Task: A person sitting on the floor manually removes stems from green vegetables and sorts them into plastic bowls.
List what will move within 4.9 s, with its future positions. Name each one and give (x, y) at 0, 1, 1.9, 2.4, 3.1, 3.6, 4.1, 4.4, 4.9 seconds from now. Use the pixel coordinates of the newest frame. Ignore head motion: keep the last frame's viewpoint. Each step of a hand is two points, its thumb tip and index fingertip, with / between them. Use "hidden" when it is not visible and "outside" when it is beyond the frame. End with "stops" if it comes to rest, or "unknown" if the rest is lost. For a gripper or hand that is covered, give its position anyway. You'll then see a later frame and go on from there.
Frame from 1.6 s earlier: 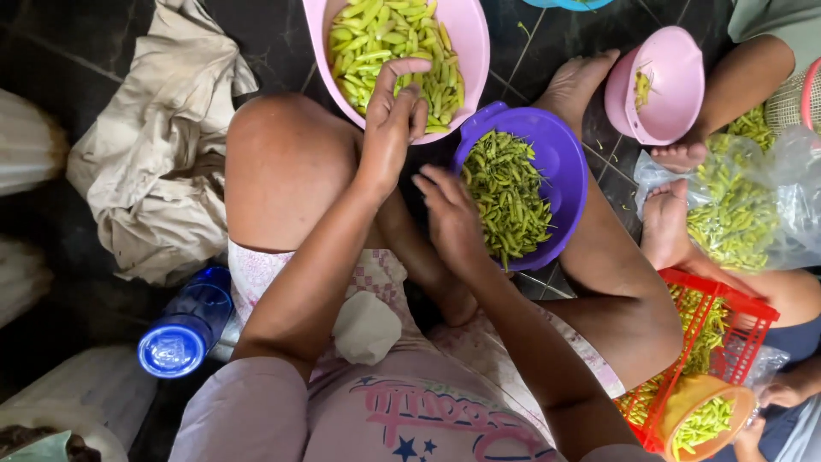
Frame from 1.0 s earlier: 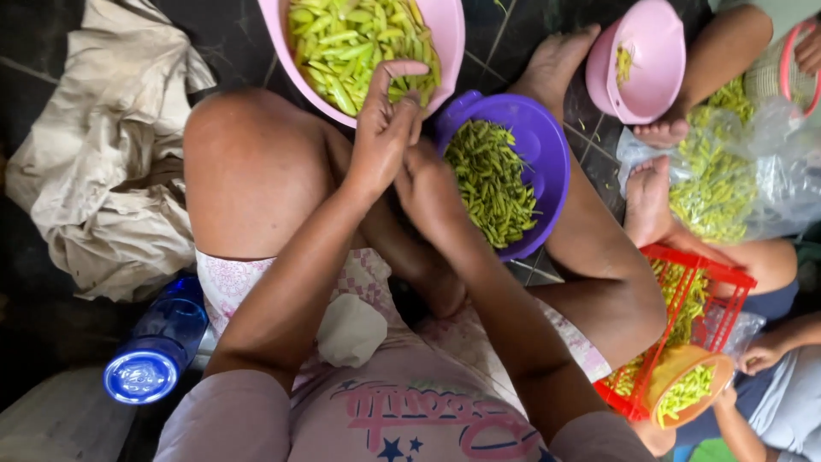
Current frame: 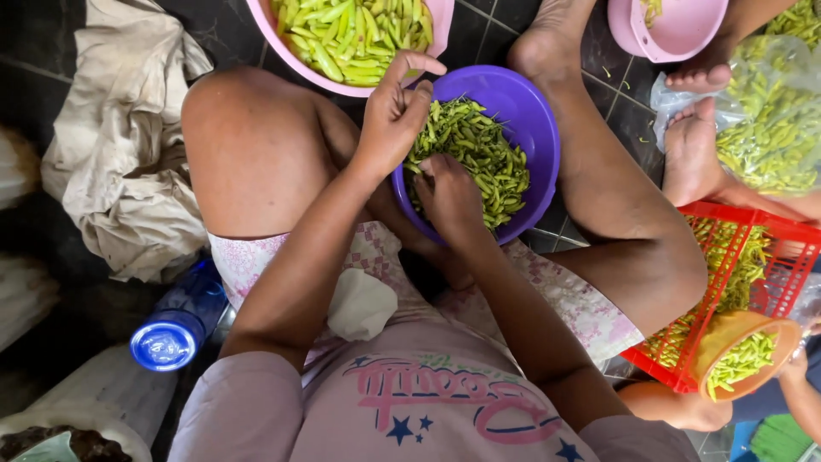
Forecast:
pale green chili pepper: hidden (497, 144) (455, 127) (454, 140) (454, 143) (456, 144) (459, 145) (462, 149) hidden
small handful of pale green chilies: hidden hidden hidden hidden hidden hidden (497, 200) (483, 159) (472, 142)
left hand: (430, 88)/(439, 68) (485, 156)/(498, 153) (455, 135)/(467, 135) (458, 146)/(463, 145) (458, 150)/(464, 151) (459, 154)/(467, 153) (464, 154)/(472, 155) (467, 156)/(477, 159) (466, 151)/(488, 154)
right hand: (424, 182)/(427, 171) (504, 165)/(496, 166) (466, 220)/(465, 201) (475, 198)/(476, 199) (467, 203)/(471, 203) (444, 216)/(448, 204) (503, 207)/(501, 190) (498, 178)/(500, 159) (482, 162)/(478, 162)

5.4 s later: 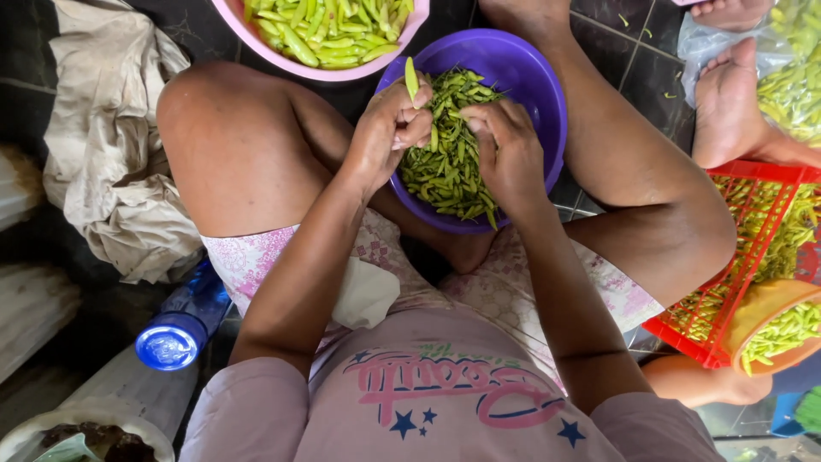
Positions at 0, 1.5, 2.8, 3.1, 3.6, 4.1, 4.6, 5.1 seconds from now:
small handful of pale green chilies: (410, 80) (428, 103) (475, 140) (449, 136) (458, 134) (453, 135) (455, 125) (444, 114)
left hand: (412, 90)/(421, 108) (423, 110)/(449, 114) (437, 128)/(457, 138) (443, 125)/(457, 134) (442, 124)/(459, 137) (439, 120)/(452, 128) (441, 118)/(450, 121) (429, 107)/(440, 112)
right hand: (474, 131)/(466, 113) (442, 125)/(437, 96) (496, 134)/(503, 122) (456, 125)/(466, 121) (472, 116)/(470, 134) (458, 121)/(466, 138) (473, 111)/(469, 127) (494, 117)/(510, 97)

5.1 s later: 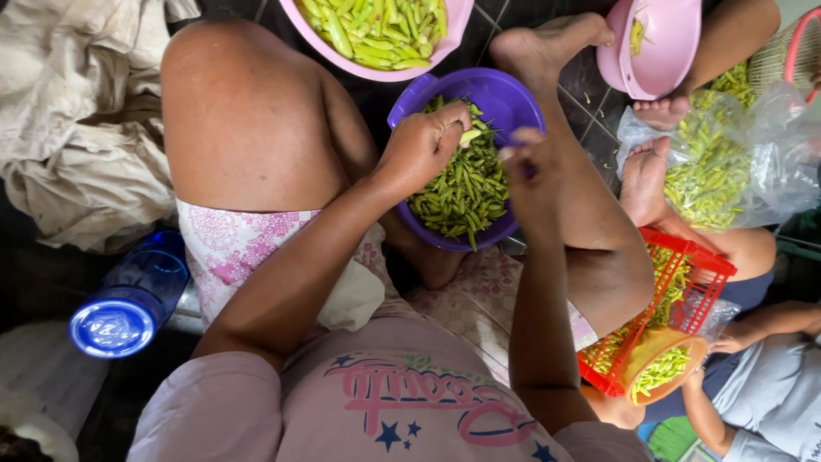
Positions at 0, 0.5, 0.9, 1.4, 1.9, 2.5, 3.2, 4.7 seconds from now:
small handful of pale green chilies: (470, 137) (465, 141) (467, 150) (473, 157) stops
left hand: (458, 127)/(466, 135) (453, 127)/(453, 147) (456, 134)/(459, 155) (459, 149)/(477, 141) (456, 149)/(476, 130) (457, 146)/(485, 130) (454, 142)/(479, 122) (452, 145)/(478, 128)
right hand: (503, 152)/(518, 139) (458, 187)/(464, 176) (478, 197)/(478, 186) (491, 146)/(490, 141) (481, 154)/(484, 154) (491, 166)/(492, 159) (502, 180)/(504, 170) (499, 169)/(489, 165)

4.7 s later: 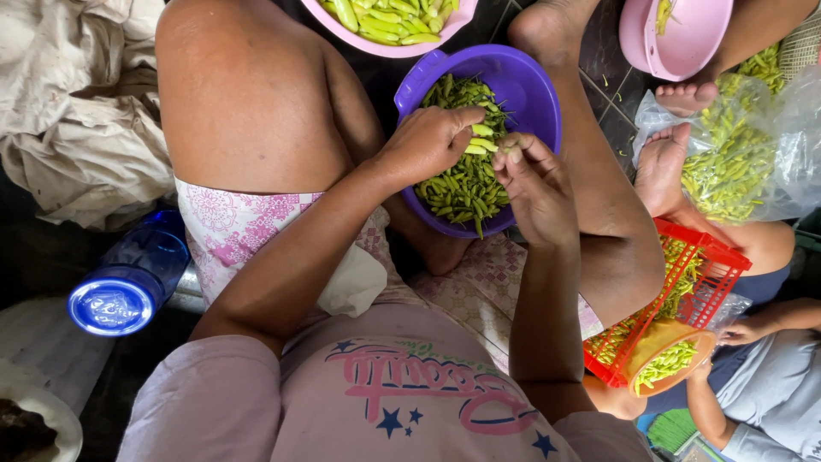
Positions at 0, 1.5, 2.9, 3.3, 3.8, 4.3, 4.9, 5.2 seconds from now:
large pink bowl of green chilies: (389, 21) (389, 21) (389, 21) (389, 21) (389, 21) outside outside outside
small handful of pale green chilies: (480, 141) (407, 5) (441, 5) outside outside outside outside outside
left hand: (462, 125)/(490, 107) outside (443, 25)/outside outside outside outside outside outside
right hand: (512, 151)/(501, 146) (531, 162)/(540, 156) (410, 125)/(405, 102) (380, 79)/(391, 83) (387, 95)/(388, 79) (404, 40)/(398, 17) outside outside

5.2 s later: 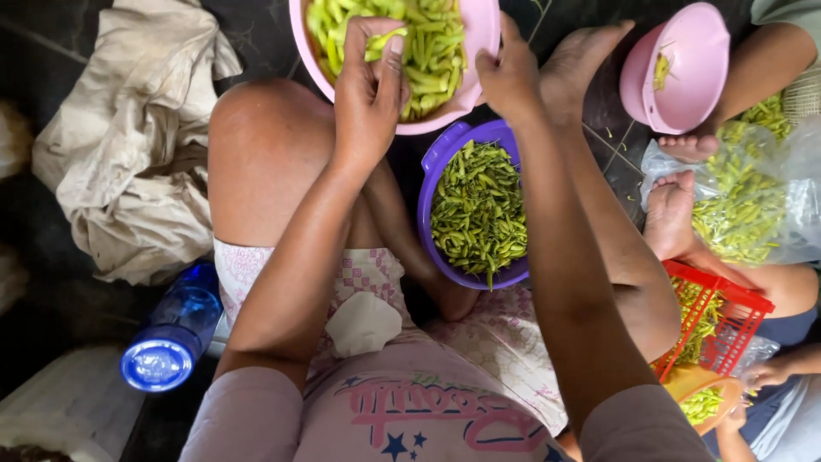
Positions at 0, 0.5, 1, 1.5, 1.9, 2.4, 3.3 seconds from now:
purple plastic bowl of green chilies: (490, 203) (490, 203) (490, 203) (490, 203) (487, 187) (522, 187) (511, 204)
large pink bowl of green chilies: (394, 53) (411, 51) stops
left hand: (402, 49)/(398, 30) (411, 71)/(363, 20) (424, 89)/(422, 37) (428, 102)/(443, 77) (428, 100)/(445, 81) (419, 95)/(436, 81) (420, 96)/(434, 88)
right hand: (487, 61)/(499, 18) (563, 131)/(572, 105) (487, 233)/(504, 209) (547, 197)/(562, 179) (535, 211)/(542, 193) (545, 249)/(551, 236) (536, 251)/(547, 237)

